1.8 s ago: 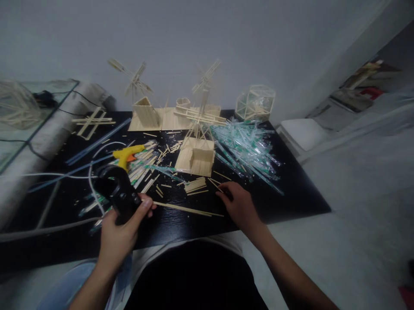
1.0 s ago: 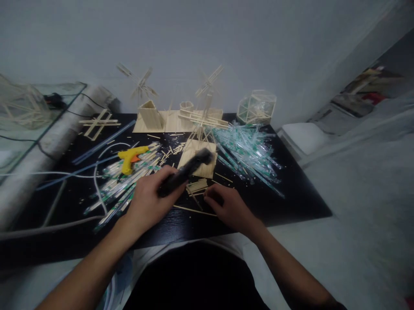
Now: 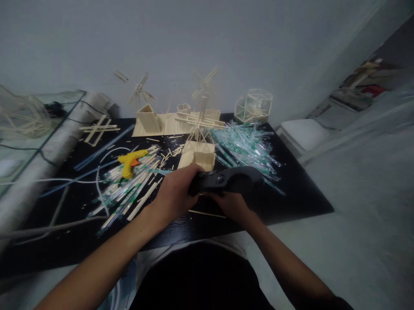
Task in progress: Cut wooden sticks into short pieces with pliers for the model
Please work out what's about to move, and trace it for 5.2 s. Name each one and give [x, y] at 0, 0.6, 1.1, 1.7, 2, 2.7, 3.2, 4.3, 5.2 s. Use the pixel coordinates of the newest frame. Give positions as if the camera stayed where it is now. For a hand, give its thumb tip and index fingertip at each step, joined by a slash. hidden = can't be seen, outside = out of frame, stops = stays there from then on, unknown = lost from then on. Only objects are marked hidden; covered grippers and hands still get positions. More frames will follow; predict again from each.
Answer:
black cutting pliers: [220, 180] [220, 182] [219, 182] [220, 184] [212, 180] [188, 195] [189, 195] [187, 197] [179, 212]
wooden stick: hidden hidden hidden hidden hidden [203, 183] [203, 183] [199, 180] [188, 188]
left hand: [191, 187]/[202, 179] [191, 188]/[202, 179] [192, 189]/[201, 179] [194, 189]/[203, 180] [190, 189]/[198, 174] [167, 208]/[173, 189] [168, 209]/[171, 198] [167, 208]/[169, 203] [178, 212]/[171, 219]
right hand: [206, 192]/[204, 185] [203, 196]/[202, 192] [204, 195]/[202, 189] [205, 196]/[202, 192] [203, 197]/[201, 196] [203, 197]/[200, 196] [203, 196]/[203, 200] [202, 199]/[204, 203] [199, 211]/[198, 208]

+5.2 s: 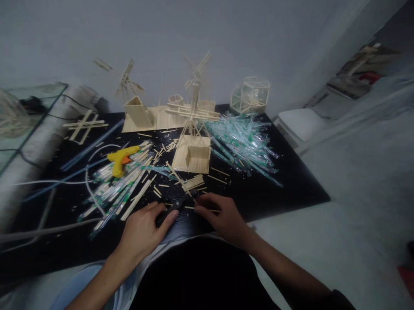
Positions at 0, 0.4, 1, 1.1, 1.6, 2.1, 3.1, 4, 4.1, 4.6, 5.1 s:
black cutting pliers: [175, 209] [176, 209] [177, 208] [177, 208] [178, 210] [176, 213] [156, 193] [156, 167] [157, 167] [171, 173] [193, 183]
wooden stick: [183, 185] [184, 186] [183, 186] [183, 186] [183, 186] [189, 191] hidden [182, 198] [183, 198] [191, 199] hidden
short wooden stick piece: hidden hidden hidden hidden hidden [204, 223] [204, 219] [200, 213] [199, 213] [195, 202] hidden
left hand: [174, 210]/[167, 217] [175, 211]/[168, 219] [176, 212]/[169, 216] [176, 212]/[169, 215] [177, 213]/[172, 220] [178, 216]/[174, 223] [165, 202]/[160, 211] [172, 178]/[172, 184] [174, 178]/[173, 183] [183, 185]/[182, 187] [194, 189]/[196, 185]
right hand: [196, 207]/[194, 204] [196, 205]/[193, 209] [196, 203]/[199, 216] [195, 204]/[200, 216] [200, 205]/[198, 215] [202, 230]/[187, 204] [201, 229]/[187, 193] [196, 210]/[194, 206] [193, 210]/[191, 207] [190, 204]/[190, 200] [196, 192]/[192, 193]

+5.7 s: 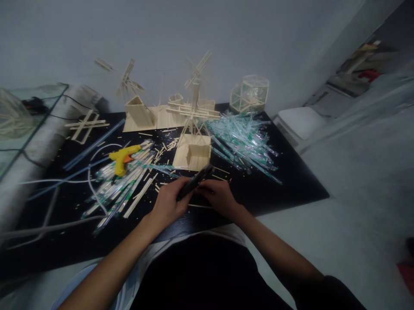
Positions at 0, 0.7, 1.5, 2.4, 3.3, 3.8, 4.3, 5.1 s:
black cutting pliers: [193, 183] [192, 188] [177, 192] [183, 193] [165, 205] stops
left hand: [191, 189]/[195, 186] [188, 193]/[194, 186] [163, 204]/[164, 191] [162, 203]/[164, 205] [169, 206]/[156, 216] [175, 206]/[167, 216] [177, 205]/[166, 220] [174, 205]/[164, 221]
right hand: [195, 190]/[193, 192] [194, 192]/[191, 193] [193, 193]/[192, 192] [196, 192]/[196, 195] [218, 189]/[217, 189] [191, 204]/[191, 208] [191, 203]/[191, 209] [185, 203]/[188, 208]

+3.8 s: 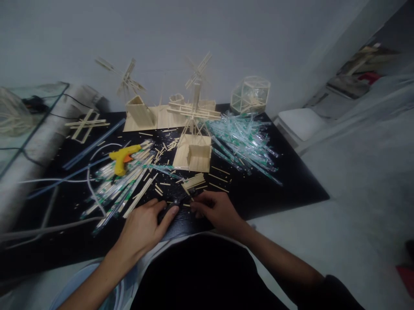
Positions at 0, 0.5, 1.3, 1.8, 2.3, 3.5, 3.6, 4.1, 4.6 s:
black cutting pliers: [168, 208] [167, 207] [166, 208] [165, 208] [167, 199] [178, 201] stops
wooden stick: [191, 197] [191, 196] [187, 197] [191, 204] [193, 202] [197, 209] stops
left hand: [175, 207]/[166, 216] [177, 205]/[165, 221] [174, 205]/[163, 221] [173, 205]/[160, 223] [168, 200]/[158, 214] [177, 208]/[163, 202] [177, 208]/[164, 204] stops

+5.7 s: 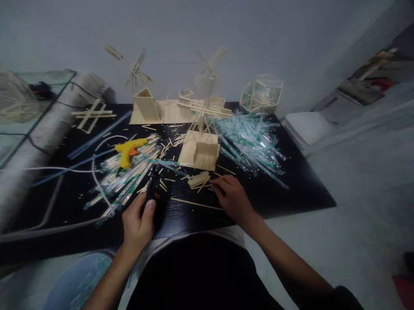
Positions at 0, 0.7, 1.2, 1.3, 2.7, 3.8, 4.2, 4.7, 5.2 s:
black cutting pliers: [153, 187] [172, 195] [172, 196] [173, 196] [180, 199] [160, 182] [146, 182] [139, 184] [139, 185]
long wooden stick: [197, 204] [197, 204] [197, 204] [197, 204] [197, 204] [197, 204] [197, 204] [195, 202] [227, 206]
short wooden stick piece: hidden [215, 188] [213, 193] [208, 196] [205, 206] [214, 194] stops
left hand: [151, 200]/[156, 199] [169, 207]/[168, 201] [169, 207]/[168, 201] [172, 208]/[170, 200] [180, 210]/[174, 197] [161, 188]/[167, 199] [158, 193]/[159, 199] [154, 194]/[157, 197] [152, 194]/[157, 196]
right hand: [213, 186]/[209, 185] [223, 190]/[212, 188] [212, 197]/[210, 195] [206, 203]/[205, 196] [201, 207]/[198, 202] [213, 197]/[208, 191] [219, 193]/[214, 191] [222, 204]/[220, 208] [252, 178]/[246, 183]

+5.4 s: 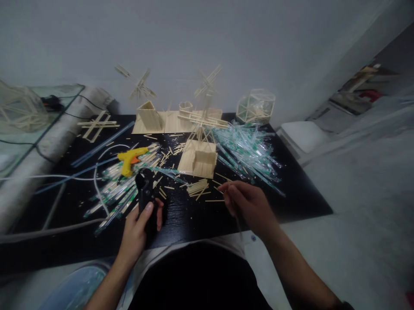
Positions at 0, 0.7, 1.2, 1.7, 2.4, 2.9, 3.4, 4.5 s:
black cutting pliers: [146, 193] [189, 209] [188, 208] [189, 208] [189, 209] [187, 213] [169, 212] [164, 199]
long wooden stick: [237, 220] hidden hidden hidden hidden hidden [212, 208] [196, 232]
left hand: [152, 203]/[160, 205] [191, 220]/[185, 210] [190, 219]/[184, 212] [189, 219]/[184, 213] [190, 215]/[183, 218] [189, 216]/[181, 223] [166, 202]/[169, 234] [178, 205]/[182, 217]
right hand: [227, 185]/[219, 192] [208, 200]/[208, 204] [206, 200]/[206, 206] [206, 200]/[206, 206] [206, 198]/[205, 206] [202, 201]/[202, 208] [204, 196]/[200, 204] [175, 244]/[182, 249]

